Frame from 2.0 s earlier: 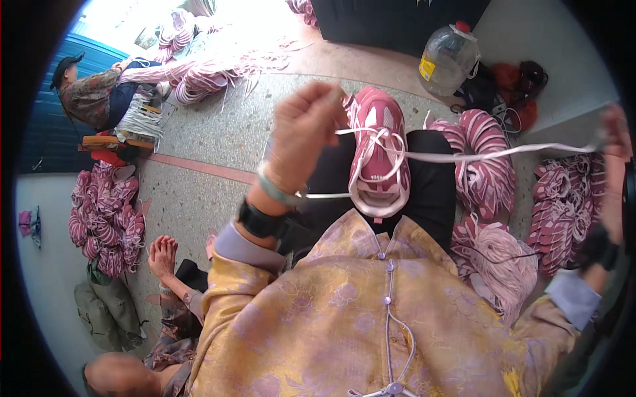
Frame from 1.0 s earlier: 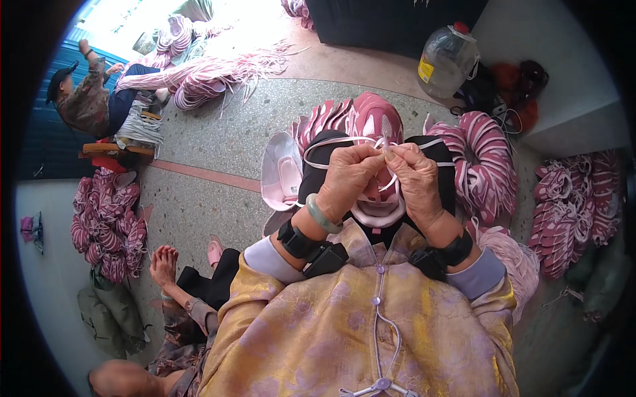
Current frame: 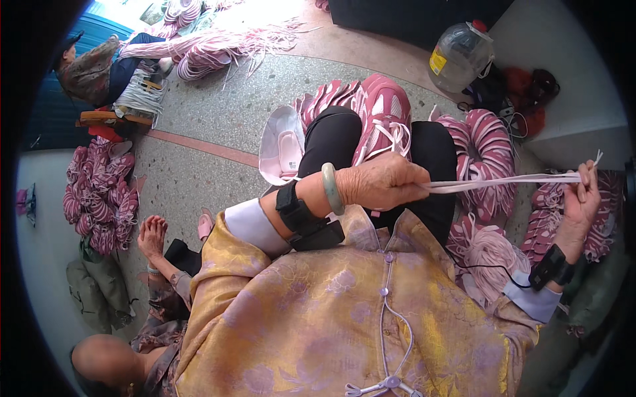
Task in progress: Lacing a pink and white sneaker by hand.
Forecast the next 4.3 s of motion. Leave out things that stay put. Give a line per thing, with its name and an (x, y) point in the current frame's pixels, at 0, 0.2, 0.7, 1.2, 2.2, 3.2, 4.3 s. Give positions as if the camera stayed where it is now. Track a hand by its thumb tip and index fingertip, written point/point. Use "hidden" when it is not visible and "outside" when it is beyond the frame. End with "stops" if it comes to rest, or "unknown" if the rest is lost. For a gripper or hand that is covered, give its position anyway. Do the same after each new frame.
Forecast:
pale pink shoelace: (429, 186) (407, 196) (403, 189) (392, 158) (394, 151) (389, 161) (387, 157)
left hand: (425, 197)/(424, 198) (439, 294)/(453, 278) (412, 226)/(408, 226) (427, 228)/(413, 229) (432, 221)/(420, 226) (430, 227)/(414, 226) (422, 230)/(409, 225)
right hand: (592, 166)/(587, 160) (616, 194)/(614, 185) (584, 218)/(587, 213) (442, 128)/(445, 134) (412, 102)/(413, 122) (379, 120)/(381, 118) (368, 118)/(370, 116)

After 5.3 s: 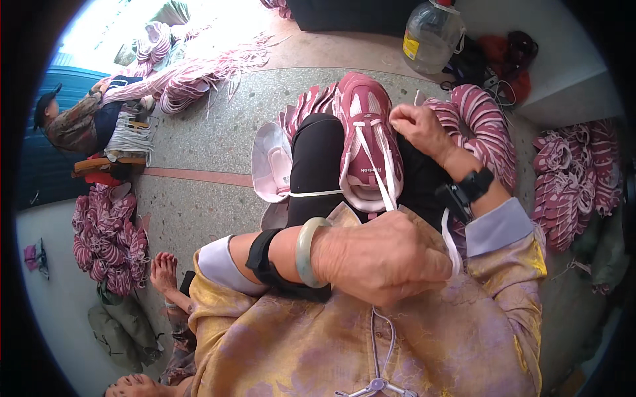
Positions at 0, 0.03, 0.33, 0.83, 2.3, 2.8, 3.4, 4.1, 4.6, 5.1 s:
pale pink shoelace: (383, 179) (385, 179) (384, 182) (371, 132) (381, 133) (375, 129) (368, 128) (367, 128) (375, 128) (374, 122)
left hand: (435, 289)/(425, 278) (434, 287)/(426, 277) (432, 290)/(434, 277) (234, 165)/(245, 177) (213, 173)/(214, 173) (112, 158)/(115, 159) (188, 153)/(183, 159) (320, 135)/(331, 134) (379, 144)/(383, 148) (371, 132)/(376, 132)
right hand: (398, 123)/(394, 122) (400, 128)/(395, 125) (365, 156)/(364, 142) (502, 167)/(506, 172) (562, 161)/(561, 156) unknown

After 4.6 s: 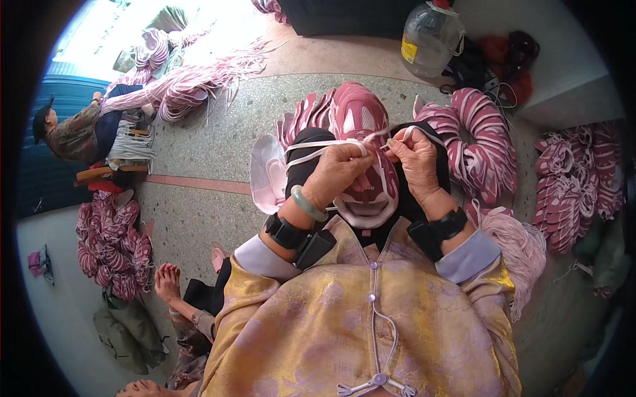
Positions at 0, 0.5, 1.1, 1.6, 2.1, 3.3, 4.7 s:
pink and white sneaker: (364, 154) (364, 152) (360, 154) (360, 153) (361, 153) (364, 151) (341, 155)
pale pink shoelace: (368, 142) (366, 136) (358, 140) (358, 140) (359, 139) (365, 136) (353, 134)
left hand: (371, 160)/(376, 163) (362, 148)/(368, 147) (334, 152)/(339, 148) (340, 137)/(336, 141) (341, 132)/(338, 137) (340, 136)/(336, 137) (330, 125)/(329, 127)
right hand: (391, 140)/(394, 142) (387, 138)/(390, 138) (378, 145)/(389, 147) (378, 162)/(362, 148) (388, 162)/(367, 145) (394, 171)/(391, 145) (350, 190)/(340, 170)

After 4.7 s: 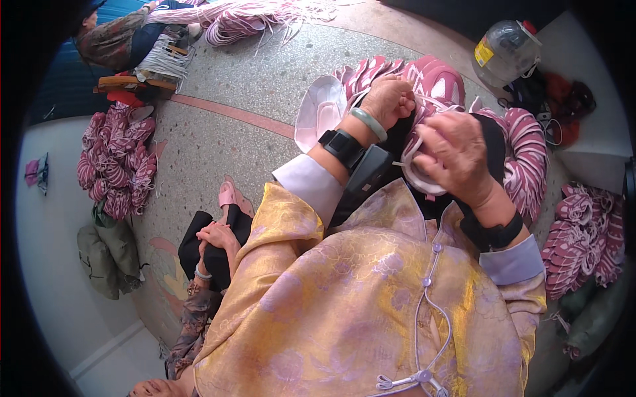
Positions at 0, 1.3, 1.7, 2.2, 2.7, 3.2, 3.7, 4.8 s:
pink and white sneaker: (433, 114) (444, 117) (444, 123) (440, 123) stops
pale pink shoelace: (433, 102) (451, 108) (445, 107) (442, 107) (425, 102) (429, 102) (446, 127) (447, 111)
left hand: (413, 85)/(412, 86) (430, 108)/(428, 105) (419, 106)/(414, 104) (430, 128)/(423, 107) (419, 118)/(417, 109) (425, 116)/(428, 107) (430, 123)/(423, 117) (419, 86)/(432, 76)
right hand: (427, 152)/(430, 127) (381, 167)/(367, 152) (373, 167)/(356, 156) (435, 157)/(433, 137) (428, 117)/(429, 113) (435, 117)/(434, 118) (537, 247)/(538, 248) (461, 133)/(463, 124)

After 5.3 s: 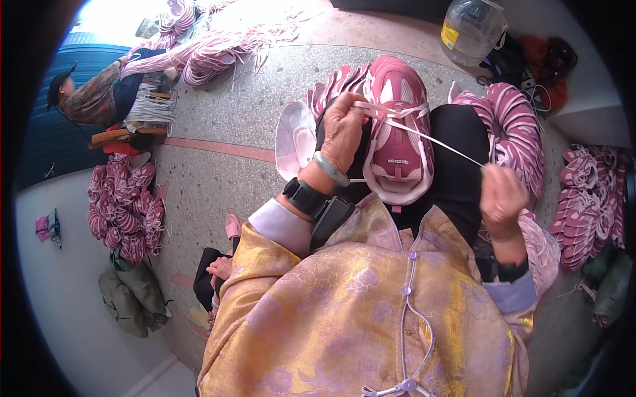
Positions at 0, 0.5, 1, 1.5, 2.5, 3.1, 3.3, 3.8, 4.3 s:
pale pink shoelace: (399, 119) (403, 124) (405, 122) (408, 110) (395, 118) (387, 123) (388, 123) (407, 119) (403, 123)
left hand: (360, 104)/(367, 102) (384, 122)/(380, 119) (382, 114)/(377, 112) (405, 118)/(406, 112) (354, 135)/(354, 135) (253, 160)/(249, 156) (336, 130)/(336, 117) (393, 125)/(388, 121) (333, 166)/(327, 172)
right hand: (490, 172)/(491, 169) (531, 219)/(534, 214) (508, 217)/(509, 208) (411, 138)/(418, 112) (411, 139)/(430, 105) (418, 114)/(410, 86) (412, 115)/(404, 108) (427, 116)/(429, 113) (431, 119)/(427, 124)

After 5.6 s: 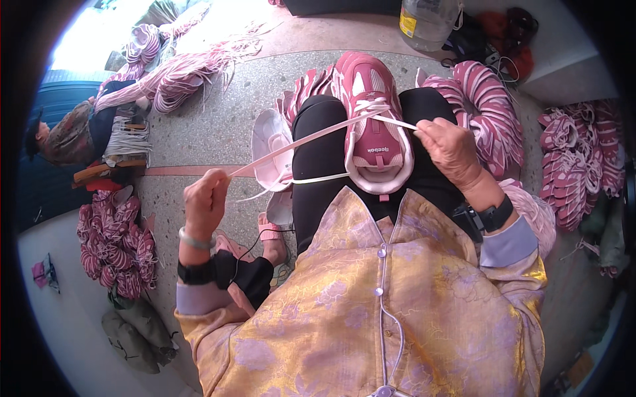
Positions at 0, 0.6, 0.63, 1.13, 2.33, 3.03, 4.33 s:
pale pink shoelace: (372, 113) (371, 113) (370, 114) (352, 120) (372, 108) stops
left hand: (227, 180)/(224, 181) (168, 189)/(166, 191) (161, 190)/(159, 194) (122, 183)/(123, 192) (321, 104)/(336, 113) (314, 107)/(323, 125) (339, 118)/(339, 118)
right hand: (418, 133)/(424, 129) (544, 148)/(540, 136) (557, 152)/(553, 139) (624, 214)/(622, 208) (403, 107)/(403, 107) (404, 113)/(406, 113) (397, 107)/(401, 108)

